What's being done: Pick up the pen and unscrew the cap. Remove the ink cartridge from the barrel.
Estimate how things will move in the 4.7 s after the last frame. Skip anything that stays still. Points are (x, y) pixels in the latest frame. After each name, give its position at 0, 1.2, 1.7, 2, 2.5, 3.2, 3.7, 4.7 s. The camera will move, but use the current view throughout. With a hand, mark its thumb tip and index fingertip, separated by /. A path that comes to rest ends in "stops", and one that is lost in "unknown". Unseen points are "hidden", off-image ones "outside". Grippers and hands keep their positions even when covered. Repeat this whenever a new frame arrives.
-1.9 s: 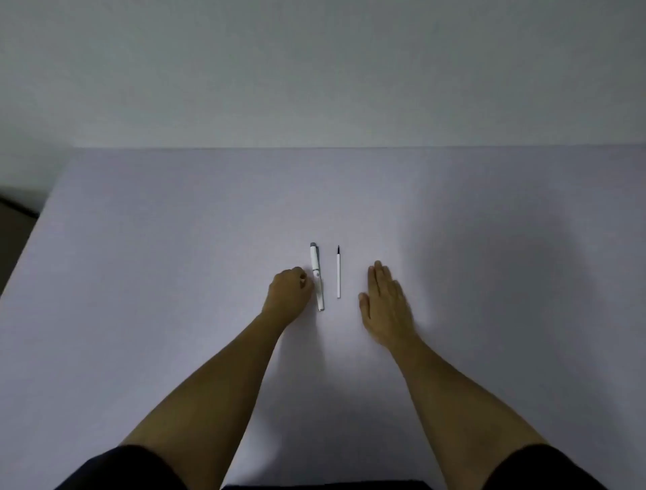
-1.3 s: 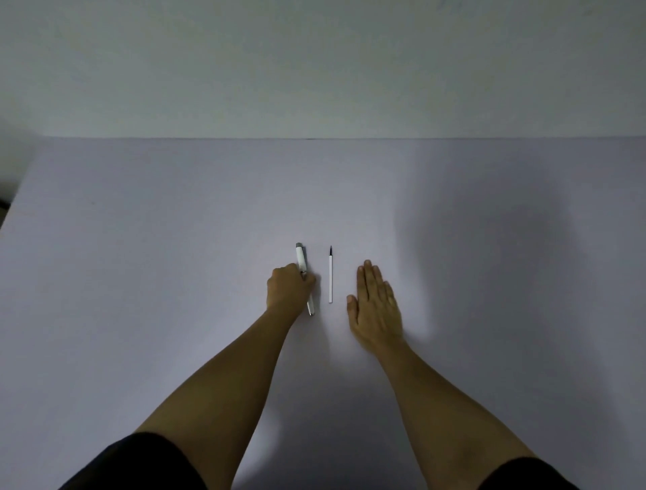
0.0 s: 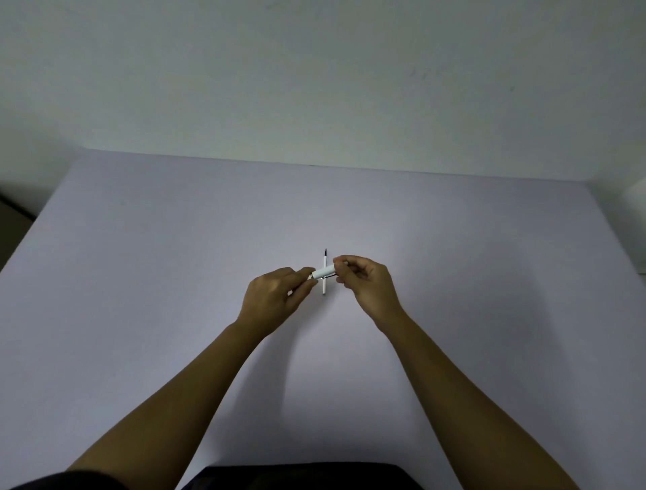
white pen barrel: (300, 285) (296, 276) (301, 276) (304, 277) (308, 273) (314, 276) (317, 278) (317, 271)
white pen cap: (328, 271) (348, 299) stops
gray metal pen tip section: hidden (312, 258) (321, 264) (332, 269) (336, 270) (346, 273) (349, 278) (351, 269)
left hand: (311, 280)/(313, 271) (298, 278)/(299, 270) (303, 277)/(306, 270) (305, 279)/(305, 278) (306, 278)/(300, 275) (312, 279)/(305, 276) (317, 281)/(308, 278) (316, 275)/(313, 270)
right hand: (336, 264)/(332, 262) (352, 287)/(357, 287) (368, 262)/(366, 266) (338, 253)/(337, 265) (325, 277)/(325, 265) (338, 275)/(341, 274) (342, 263)/(344, 273) (347, 250)/(345, 258)

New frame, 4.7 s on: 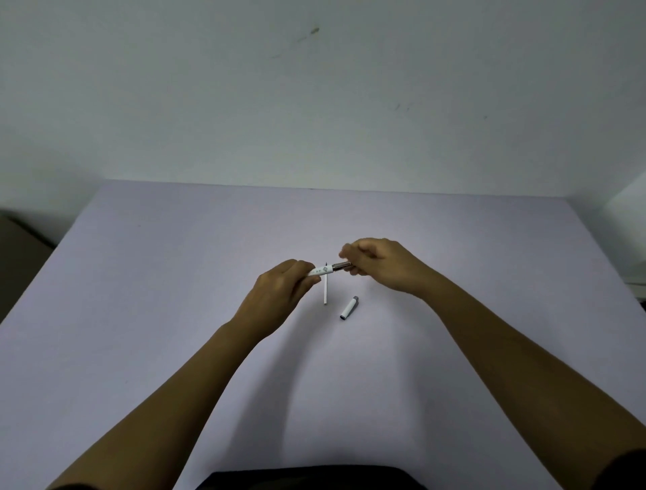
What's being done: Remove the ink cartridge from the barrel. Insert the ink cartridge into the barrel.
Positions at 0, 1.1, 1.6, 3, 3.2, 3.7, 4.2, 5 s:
white pen barrel: (315, 272) (317, 268) (303, 262) (298, 266) (298, 263) (308, 261) (293, 257) (289, 248)
gray metal pen tip section: (343, 265) (343, 259) (345, 236) (356, 311) stops
clear ink cartridge with black and yellow section: hidden hidden (326, 247) (317, 250) (317, 247) (329, 243) (346, 257) (339, 275)
left hand: (313, 275)/(312, 272) (316, 272)/(313, 269) (302, 264)/(299, 269) (299, 268)/(295, 272) (299, 265)/(294, 271) (309, 264)/(304, 269) (293, 259)/(289, 266) (288, 249)/(287, 256)
right hand: (340, 252)/(339, 260) (343, 251)/(344, 260) (348, 239)/(350, 233) (359, 301)/(364, 308) (367, 277)/(366, 283) (340, 239)/(335, 238) (351, 246)/(352, 251) (337, 264)/(345, 265)

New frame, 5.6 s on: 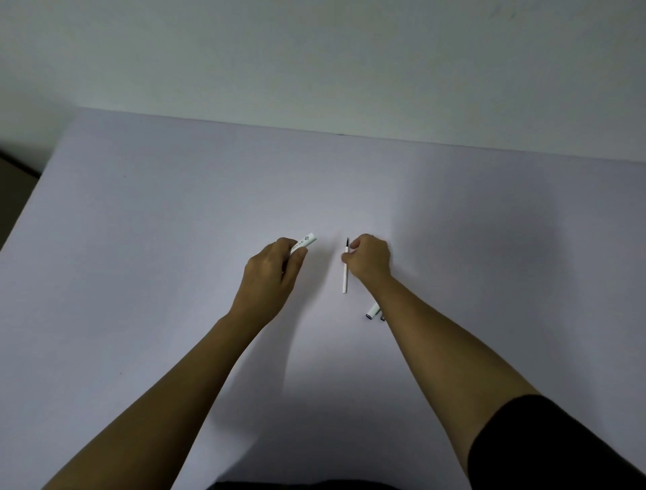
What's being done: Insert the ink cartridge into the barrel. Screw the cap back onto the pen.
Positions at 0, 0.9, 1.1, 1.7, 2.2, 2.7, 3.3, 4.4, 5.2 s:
white pen barrel: (300, 245) (328, 258) (338, 257) (348, 263) (333, 256) (330, 257) (335, 266) (336, 276) (344, 285)
gray metal pen tip section: (389, 311) (389, 311) (389, 311) (389, 311) (388, 313) (401, 300) (422, 223) (402, 269) (395, 290)
white ink cartridge with black tip: (345, 266) (384, 223) (387, 234) (382, 251) (360, 241) (357, 240) (366, 256) (372, 274) hidden
left hand: (299, 248)/(295, 253) (327, 263)/(323, 272) (329, 266)/(336, 255) (340, 273)/(339, 264) (325, 267)/(327, 264) (322, 268)/(323, 265) (323, 278)/(324, 274) (323, 285)/(331, 277) (331, 293)/(344, 279)
right hand: (346, 254)/(352, 247) (399, 203)/(400, 198) (400, 214)/(406, 204) (426, 219)/(407, 235) (397, 303)/(402, 304) (406, 284)/(403, 284) (437, 214)/(441, 209) (415, 261)/(419, 260) (400, 285)/(400, 287)

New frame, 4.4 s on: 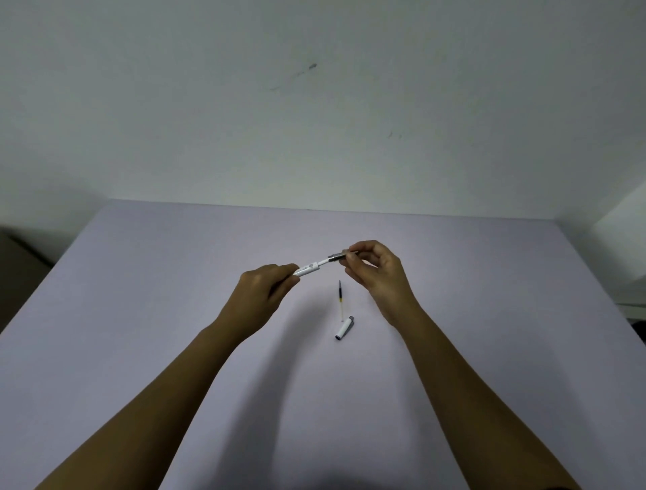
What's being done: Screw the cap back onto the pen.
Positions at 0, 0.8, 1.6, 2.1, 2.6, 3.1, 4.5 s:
white pen barrel: (302, 271) (307, 273) (304, 276) (306, 276) (309, 277) (315, 276) (317, 277)
gray metal pen tip section: (338, 256) (336, 269) (333, 271) (335, 271) (337, 273) (339, 272) (343, 273)
left hand: (294, 276)/(299, 273) (299, 279)/(306, 270) (294, 279)/(300, 276) (298, 279)/(302, 278) (300, 280)/(306, 278) (305, 280)/(310, 277) (307, 281)/(311, 277)
right hand: (347, 255)/(349, 252) (341, 271)/(340, 269) (336, 273)/(337, 271) (333, 274)/(335, 271) (335, 270)/(337, 274) (343, 266)/(343, 274) (343, 272)/(343, 276)

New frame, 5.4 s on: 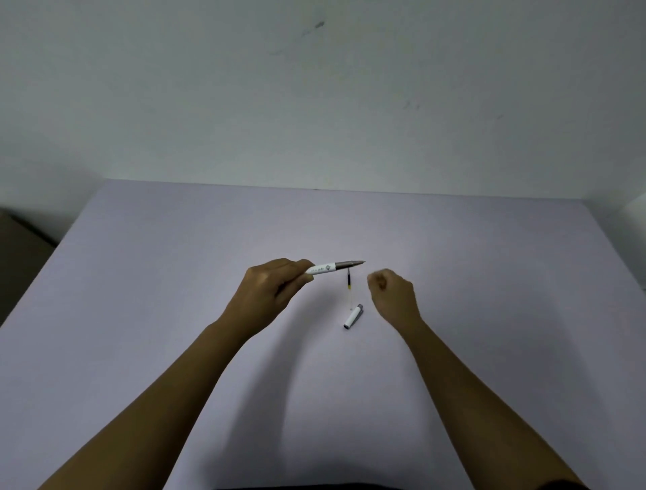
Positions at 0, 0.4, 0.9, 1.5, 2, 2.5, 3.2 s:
white pen barrel: (316, 270) (310, 270) (304, 283) (306, 287) (311, 288) (310, 298) (319, 289)
white pen cap: (353, 316) (355, 315) (362, 271) (354, 273) (340, 275) (317, 276) (320, 265)
gray metal pen tip section: (348, 264) (340, 264) (332, 275) (332, 279) hidden hidden hidden
left hand: (308, 273)/(313, 268) (302, 275)/(307, 268) (296, 289)/(301, 282) (298, 294)/(301, 287) (305, 296)/(301, 298) (309, 302)/(302, 319) (322, 293)/(317, 301)
right hand: (373, 275)/(370, 283) (351, 310)/(362, 315) (364, 268)/(365, 270) (356, 267)/(359, 261) (341, 268)/(342, 263) (364, 308)/(371, 297) (356, 322)/(371, 300)

